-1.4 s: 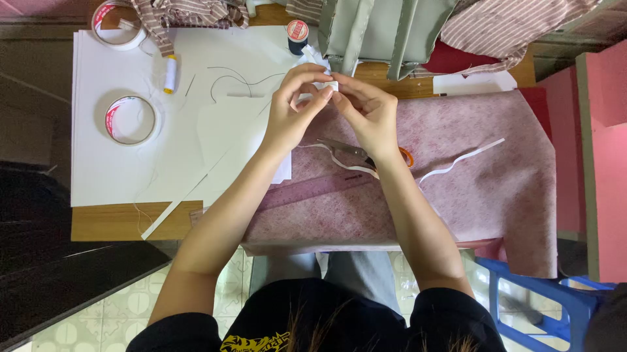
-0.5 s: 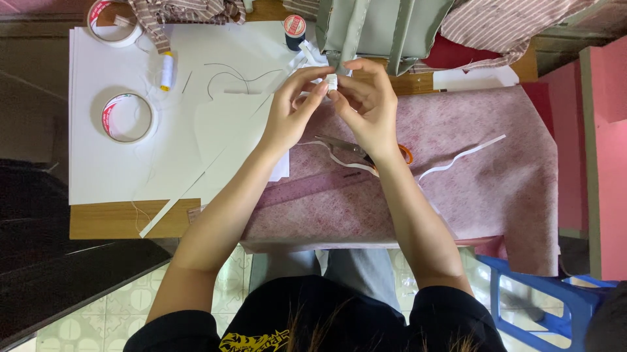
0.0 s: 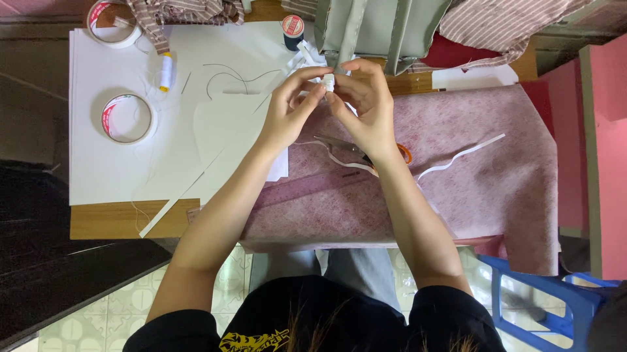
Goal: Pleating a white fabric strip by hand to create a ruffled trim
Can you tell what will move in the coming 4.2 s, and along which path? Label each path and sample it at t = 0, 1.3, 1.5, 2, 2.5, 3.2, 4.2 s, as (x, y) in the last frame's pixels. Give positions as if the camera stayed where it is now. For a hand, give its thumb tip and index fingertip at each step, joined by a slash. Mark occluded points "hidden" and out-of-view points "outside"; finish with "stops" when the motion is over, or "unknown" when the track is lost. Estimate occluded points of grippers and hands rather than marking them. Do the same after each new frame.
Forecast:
right hand: (328, 96)/(346, 71) (329, 87)/(345, 68) (323, 92)/(339, 59) (321, 90)/(322, 75) (334, 92)/(333, 93) (332, 89)/(329, 95) (331, 95)/(325, 91)

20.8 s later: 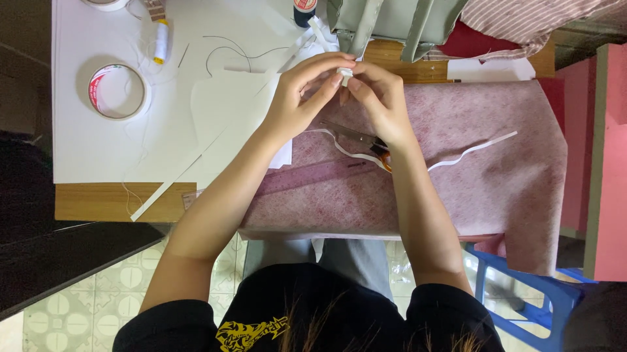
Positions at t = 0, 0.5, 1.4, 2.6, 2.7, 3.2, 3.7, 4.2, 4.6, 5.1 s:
pleated white strip: (345, 75) (342, 73) (342, 74) (345, 71) (346, 70) (341, 63) (307, 152) (306, 149) (321, 89) (325, 62)
left hand: (340, 77)/(354, 65) (338, 75)/(351, 63) (338, 76)/(349, 69) (339, 74)/(349, 59) (333, 67)/(349, 61) (339, 69)/(346, 55) (319, 52)/(329, 49) (285, 33)/(298, 32) (286, 34)/(304, 34) (326, 60)/(328, 35)
right hand: (350, 80)/(338, 80) (343, 79)/(338, 84) (342, 82)/(338, 86) (347, 75)/(339, 75) (350, 72)/(341, 75) (345, 73)/(334, 64) (343, 75)/(340, 76) (315, 160)/(299, 141) (323, 114)/(329, 93) (332, 93)/(344, 62)

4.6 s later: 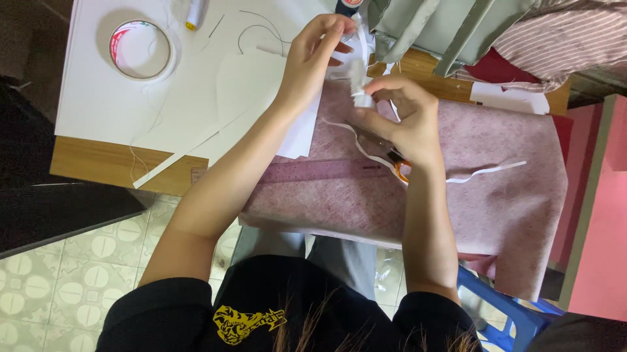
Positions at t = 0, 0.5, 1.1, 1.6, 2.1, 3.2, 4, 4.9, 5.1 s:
pleated white strip: (360, 86) (369, 61) (386, 67) (393, 73) (387, 85) (368, 71) (365, 77) (346, 68) (355, 59)
left hand: (339, 25)/(352, 28) (371, 59)/(376, 34) (369, 50)/(387, 48) (374, 71)/(382, 49) (392, 91)/(398, 74) (366, 59)/(380, 50) (372, 57)/(387, 49) (338, 37)/(345, 20) (345, 40)/(355, 29)
right hand: (355, 111)/(367, 92) (367, 92)/(387, 64) (382, 77)/(402, 54) (382, 78)/(405, 57) (389, 92)/(383, 65) (381, 73)/(380, 62) (382, 71)/(385, 62) (343, 106)/(350, 77) (355, 93)/(360, 74)

